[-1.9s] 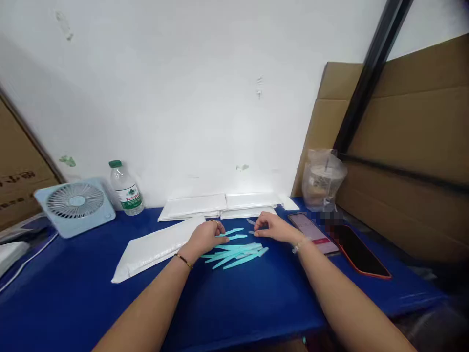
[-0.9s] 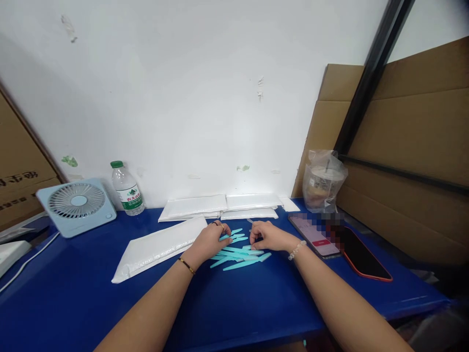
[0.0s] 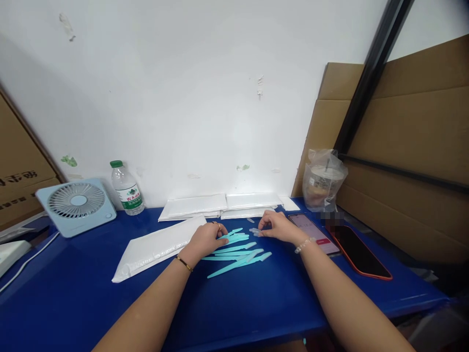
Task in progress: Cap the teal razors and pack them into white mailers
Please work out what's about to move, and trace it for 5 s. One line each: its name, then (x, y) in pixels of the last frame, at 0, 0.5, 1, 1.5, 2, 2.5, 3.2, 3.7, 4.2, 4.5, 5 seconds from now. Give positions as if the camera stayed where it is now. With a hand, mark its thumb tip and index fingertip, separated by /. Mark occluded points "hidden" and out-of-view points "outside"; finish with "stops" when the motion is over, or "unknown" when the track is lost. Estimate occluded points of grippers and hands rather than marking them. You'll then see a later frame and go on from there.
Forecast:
bunch of teal razors: (237, 251) (237, 251) (237, 251) (237, 251) (237, 251) (237, 251) (237, 251) (234, 242) (227, 255) stops
left hand: (229, 240)/(226, 237) (229, 235)/(226, 239) (227, 240)/(227, 236) (237, 251)/(233, 251) (230, 247)/(225, 237) (232, 244)/(230, 248) (233, 255)/(229, 256) (238, 253)/(235, 235) (242, 245)/(238, 249) (233, 231)/(233, 241) (226, 225)/(227, 227)
right hand: (258, 234)/(260, 231) (256, 239)/(259, 236) (259, 239)/(260, 234) (255, 250)/(257, 246) (258, 241)/(259, 235) (259, 239)/(262, 237) (255, 247)/(258, 245) (271, 259)/(268, 253) (260, 247)/(260, 245) (262, 229)/(263, 231) (259, 213)/(260, 217)

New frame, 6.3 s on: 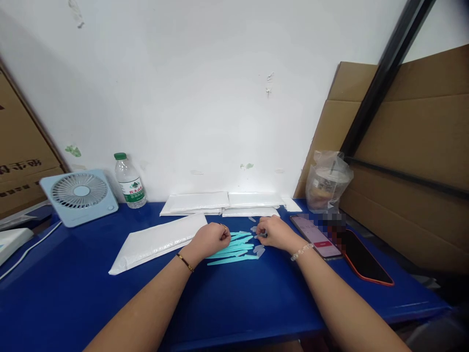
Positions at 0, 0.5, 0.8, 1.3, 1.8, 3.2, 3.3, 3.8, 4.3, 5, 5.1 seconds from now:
left hand: (226, 238)/(225, 244) (226, 244)/(228, 248) (226, 237)/(227, 241) (228, 237)/(228, 242) (235, 252)/(234, 251) (227, 241)/(228, 245) (226, 240)/(227, 244) (231, 239)/(232, 234) (231, 244)/(228, 247) stops
right hand: (260, 237)/(260, 237) (261, 231)/(256, 231) (254, 235)/(250, 236) (248, 237)/(245, 238) (264, 249)/(262, 247) (259, 239)/(258, 242) (262, 238)/(262, 241) (257, 233)/(255, 236) (272, 242)/(271, 240) (253, 241)/(251, 242) (250, 242)/(249, 242)

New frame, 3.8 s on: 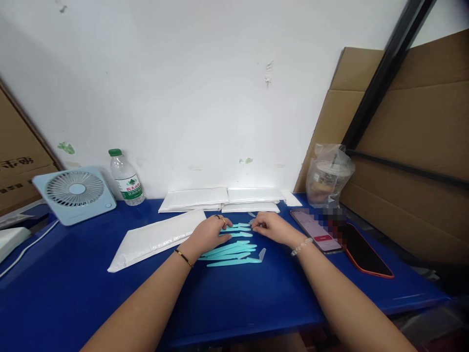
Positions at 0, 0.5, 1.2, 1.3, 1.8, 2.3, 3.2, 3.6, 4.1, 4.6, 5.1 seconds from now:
left hand: (230, 235)/(231, 230) (230, 240)/(227, 242) (229, 236)/(226, 240) (231, 237)/(228, 240) (235, 253)/(230, 248) (226, 237)/(224, 238) (231, 242)/(228, 242) (225, 251)/(223, 247) (223, 245)/(224, 247) (224, 246)/(226, 248) (229, 246)/(230, 247)
right hand: (256, 228)/(254, 231) (271, 237)/(270, 235) (252, 236)/(251, 237) (250, 237)/(249, 238) (267, 264)/(263, 256) (267, 240)/(261, 239) (251, 239)/(249, 240) (267, 226)/(263, 225) (260, 248)/(259, 244) (254, 247)/(254, 243) (249, 245)/(248, 245)

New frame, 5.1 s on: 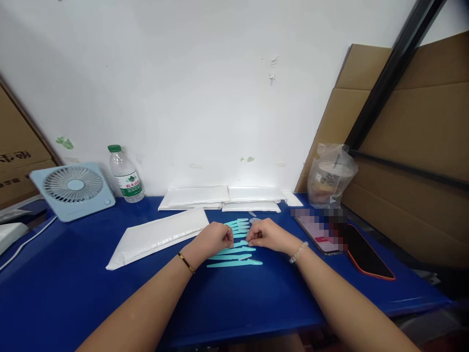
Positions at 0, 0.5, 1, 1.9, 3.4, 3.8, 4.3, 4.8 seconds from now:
left hand: (230, 245)/(230, 247) (232, 257)/(231, 254) (230, 249)/(232, 251) (230, 258)/(230, 256) (230, 243)/(229, 249) (229, 231)/(230, 234) (235, 265)/(235, 264) (225, 229)/(223, 232)
right hand: (250, 245)/(248, 244) (260, 225)/(258, 227) (261, 251)/(261, 250) (269, 239)/(268, 238) (253, 241)/(253, 243) (256, 222)/(254, 223) (262, 222)/(259, 219) (258, 223)/(254, 222)

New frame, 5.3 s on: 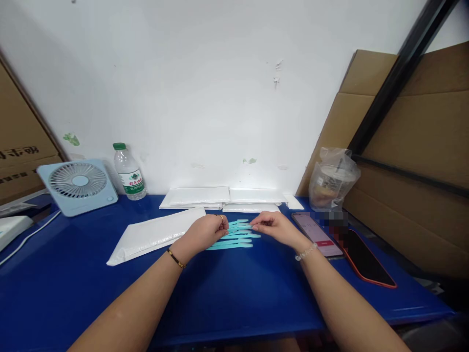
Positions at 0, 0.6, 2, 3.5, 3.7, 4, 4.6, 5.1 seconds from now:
white padded mailer: (155, 234) (155, 234) (155, 234) (194, 212) (194, 211) (186, 212) (177, 218) (178, 212)
bunch of teal razors: (234, 236) (238, 236) (232, 234) hidden hidden hidden (141, 233) hidden
left hand: (227, 231)/(225, 234) (234, 247)/(233, 233) (243, 261)/(246, 241) (193, 197)/(206, 198) (203, 203)/(207, 198) (201, 203)/(203, 196) (185, 195)/(202, 191) (174, 193)/(193, 190)
right hand: (254, 228)/(250, 226) (243, 247)/(238, 226) (244, 213)/(241, 221) (188, 274)/(188, 260) (189, 227)/(191, 224) (185, 218)/(184, 198) (203, 229)/(202, 233) (199, 228)/(201, 224)

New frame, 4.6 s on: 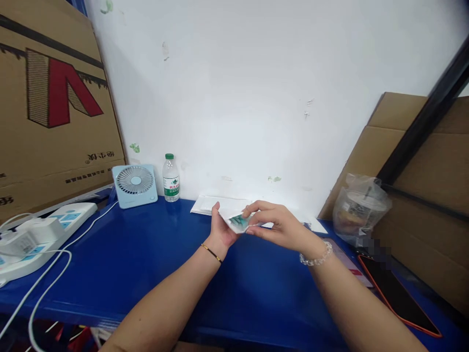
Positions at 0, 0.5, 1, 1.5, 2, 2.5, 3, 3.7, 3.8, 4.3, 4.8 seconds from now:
white padded mailer: (232, 218) (227, 214) (222, 201) stops
white padded mailer: (284, 212) (284, 212) (284, 212) (275, 210) (299, 189) (240, 224) (232, 208) (211, 215) (202, 230) (204, 234) (204, 234)
bunch of teal razors: hidden hidden hidden hidden hidden hidden (261, 251) (242, 265) (253, 266) stops
left hand: (223, 202)/(236, 200) (214, 199)/(228, 198) (209, 198)/(213, 202) (214, 202)/(216, 203) (232, 210)/(232, 213) (230, 203)/(230, 203) (233, 190)/(229, 185) (226, 220)/(225, 204) (227, 229)/(226, 213) (259, 258)/(257, 251) (270, 245)/(270, 247)
right hand: (251, 230)/(249, 234) (239, 231)/(240, 228) (245, 197)/(247, 198) (300, 219)/(292, 215) (328, 191)/(322, 189) (264, 249)/(258, 229) (254, 260)/(249, 234) (252, 270)/(240, 243) (261, 254)/(252, 235) (271, 258)/(271, 256) (284, 252)/(284, 252)

